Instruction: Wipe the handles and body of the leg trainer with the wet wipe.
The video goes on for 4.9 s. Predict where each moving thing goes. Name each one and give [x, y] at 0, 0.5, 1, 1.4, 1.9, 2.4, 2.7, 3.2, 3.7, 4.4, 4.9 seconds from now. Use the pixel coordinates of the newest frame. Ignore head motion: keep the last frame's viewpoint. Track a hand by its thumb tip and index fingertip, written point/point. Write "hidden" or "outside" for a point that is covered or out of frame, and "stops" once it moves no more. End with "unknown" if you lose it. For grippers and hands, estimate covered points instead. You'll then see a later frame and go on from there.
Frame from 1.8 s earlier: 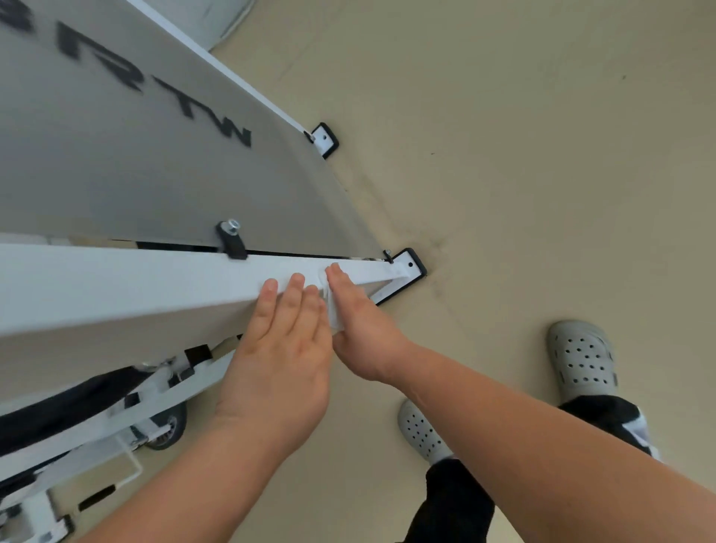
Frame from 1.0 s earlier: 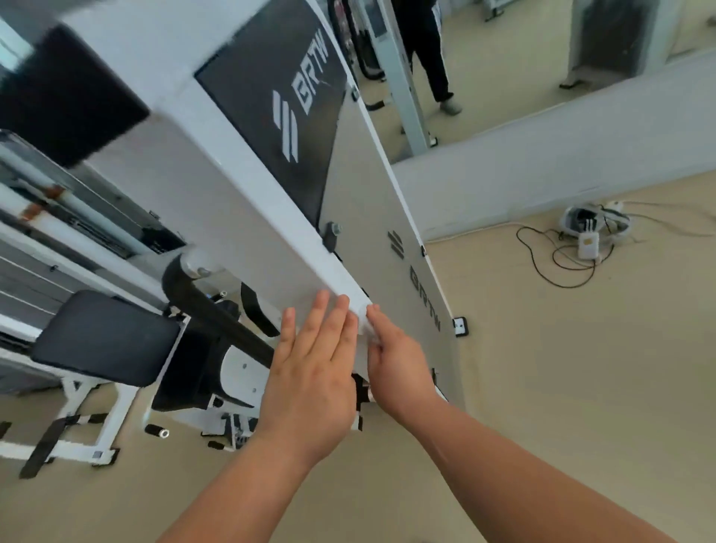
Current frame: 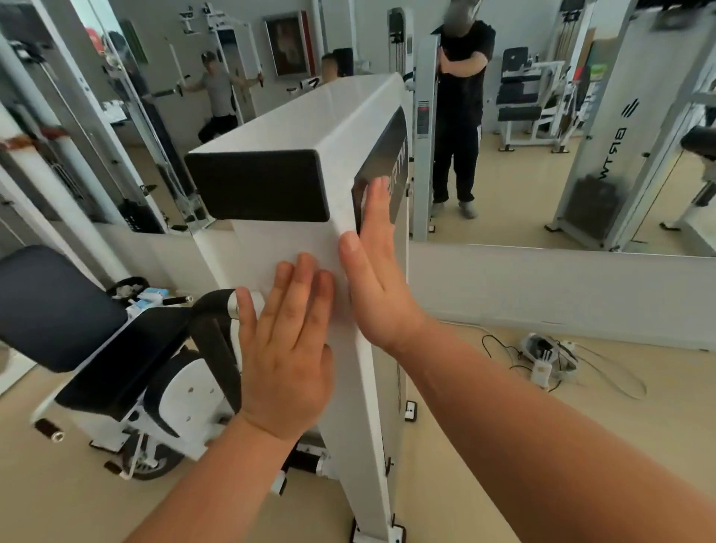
white wet wipe: [366, 204] [367, 210] [364, 202] [330, 218] [316, 144] [342, 115] [360, 135] [380, 215] [395, 194] [396, 154] [404, 135]
left hand: [307, 324]/[314, 268] [321, 327]/[299, 277] [346, 329]/[318, 263] [343, 344]/[320, 270] [359, 261]/[298, 174] [341, 267]/[291, 182] [370, 261]/[375, 181] [358, 267]/[344, 205] [395, 253]/[375, 201] [401, 239]/[386, 194] [406, 220]/[391, 183]
right hand: [339, 228]/[376, 185] [367, 253]/[357, 184] [352, 308]/[317, 202] [341, 267]/[305, 141] [331, 175]/[263, 120] [347, 158]/[297, 100] [357, 166]/[346, 97] [386, 257]/[373, 193] [395, 210]/[387, 171] [393, 163]/[396, 136] [408, 140]/[400, 119]

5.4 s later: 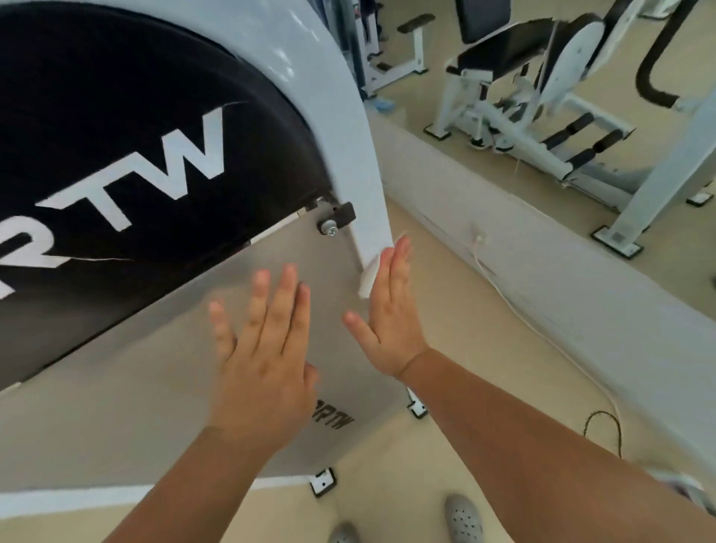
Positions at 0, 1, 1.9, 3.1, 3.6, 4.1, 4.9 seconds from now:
white wet wipe: [373, 273] [399, 340] [414, 379] [422, 389] [410, 361] [396, 298] [388, 198]
left hand: [286, 355]/[290, 280] [358, 388]/[380, 343] [409, 413]/[420, 387] [403, 405]/[416, 385] [399, 400]/[408, 371] [381, 349]/[380, 296] [346, 250]/[343, 180]
right hand: [347, 297]/[391, 245] [382, 350]/[411, 327] [396, 391]/[416, 373] [414, 385]/[424, 381] [404, 373]/[404, 349] [392, 301]/[387, 280] [379, 208]/[355, 183]

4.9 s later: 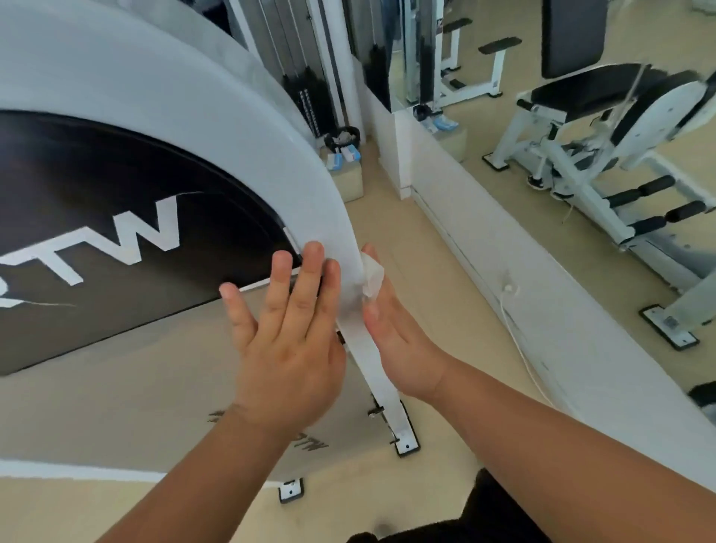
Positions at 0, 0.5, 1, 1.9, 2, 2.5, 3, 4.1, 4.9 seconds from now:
white wet wipe: [371, 275] [333, 161] [322, 157] [344, 207] [364, 265] [373, 286] [382, 267] [392, 358] [404, 392]
left hand: [317, 317]/[322, 254] [332, 322]/[322, 248] [331, 303]/[311, 247] [403, 315]/[343, 280] [404, 317]/[344, 285] [416, 306]/[363, 289] [423, 305]/[380, 331] [428, 359]/[412, 389] [415, 397]/[400, 409]
right hand: [351, 292]/[347, 247] [343, 185]/[300, 139] [366, 236]/[289, 110] [369, 238]/[309, 167] [384, 271]/[341, 255] [379, 282]/[360, 287] [385, 273]/[372, 264] [390, 354]/[395, 377] [405, 394]/[410, 415]

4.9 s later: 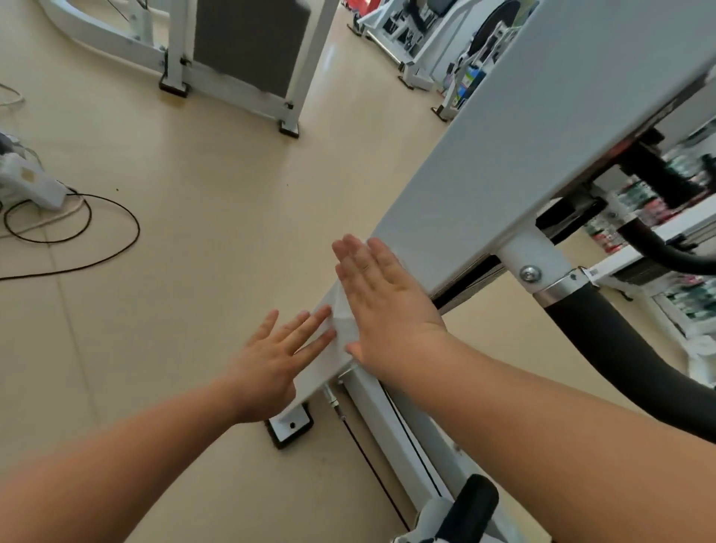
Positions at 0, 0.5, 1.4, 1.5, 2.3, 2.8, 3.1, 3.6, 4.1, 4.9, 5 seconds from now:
white wet wipe: [346, 317] [348, 328] [335, 342] [324, 358] [290, 379] [278, 386] [267, 376] [297, 399] [331, 347] [383, 336] [388, 330]
left hand: [284, 385]/[329, 324] [315, 408]/[330, 333] [306, 405]/[323, 345] [296, 410]/[318, 348] [225, 439]/[251, 403] [208, 454]/[232, 412] [199, 456]/[226, 418] [270, 436]/[289, 379] [300, 371]/[331, 310] [336, 356]/[361, 303] [340, 352]/[374, 311]
right hand: [338, 325]/[337, 247] [343, 356]/[348, 277] [340, 361]/[342, 291] [331, 378]/[324, 319] [304, 388]/[280, 352] [292, 424]/[270, 397] [282, 415]/[260, 380] [313, 423]/[285, 384] [340, 371]/[344, 312] [348, 357]/[415, 315] [367, 351]/[426, 304]

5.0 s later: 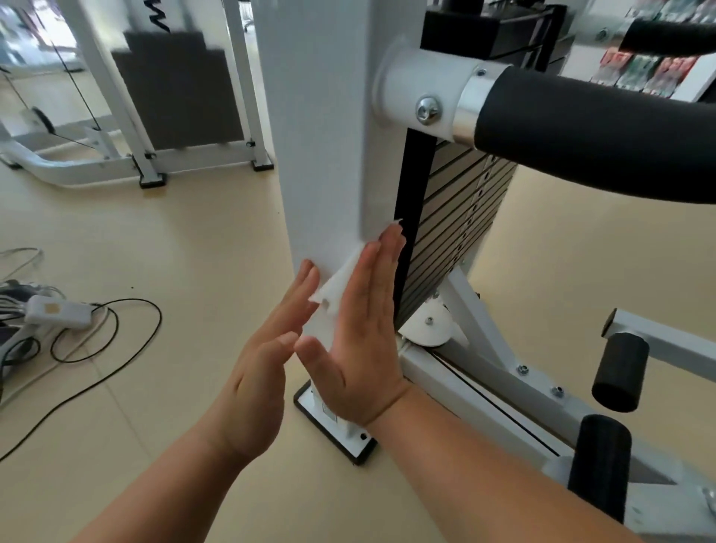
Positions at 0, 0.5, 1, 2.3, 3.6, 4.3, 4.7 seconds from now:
white wet wipe: [337, 287] [328, 368] [355, 400] hidden [330, 298] hidden hidden
left hand: [293, 335]/[326, 275] [290, 340]/[315, 308] [308, 357]/[314, 324] [325, 370]/[315, 333] [234, 292]/[258, 205] unknown
right hand: [311, 320]/[379, 239] [303, 395]/[361, 338] [295, 400]/[349, 374] [295, 424]/[352, 403] [271, 347]/[370, 243] unknown

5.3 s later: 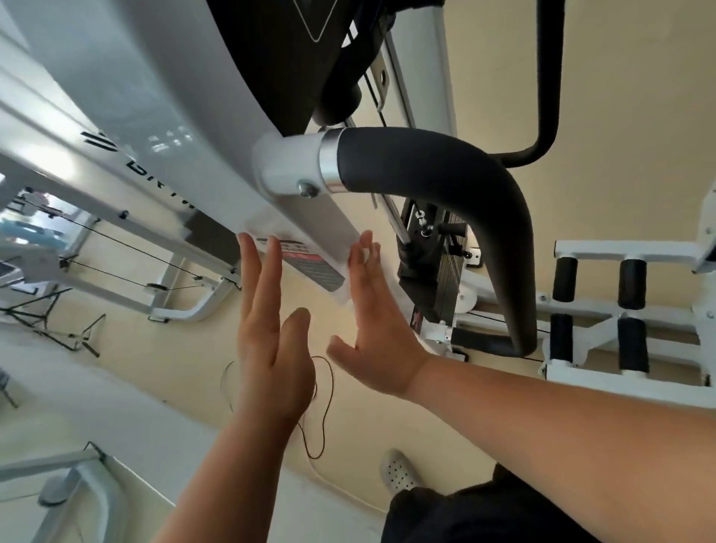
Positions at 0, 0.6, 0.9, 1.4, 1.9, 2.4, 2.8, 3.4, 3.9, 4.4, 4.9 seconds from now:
white wet wipe: [349, 280] [378, 306] [389, 315] [398, 315] [307, 280] [157, 94] outside [336, 132] [382, 162] [445, 166] [436, 180]
left hand: [295, 313]/[271, 238] [348, 344]/[356, 291] [350, 347]/[358, 291] [343, 346]/[350, 289] [262, 286]/[247, 225] [78, 177]/[101, 105] [132, 194]/[152, 126] [250, 249]/[231, 156] [343, 232]/[326, 158] [360, 233]/[334, 167] [401, 249]/[346, 166]
right hand: [333, 332]/[361, 243] [365, 344]/[409, 294] [361, 337]/[407, 290] [365, 344]/[413, 293] [296, 328]/[321, 227] [156, 211]/[163, 6] [91, 92]/outside [363, 172]/[338, 126] [410, 170]/[372, 101] [467, 168]/[438, 126] [463, 165]/[424, 145]

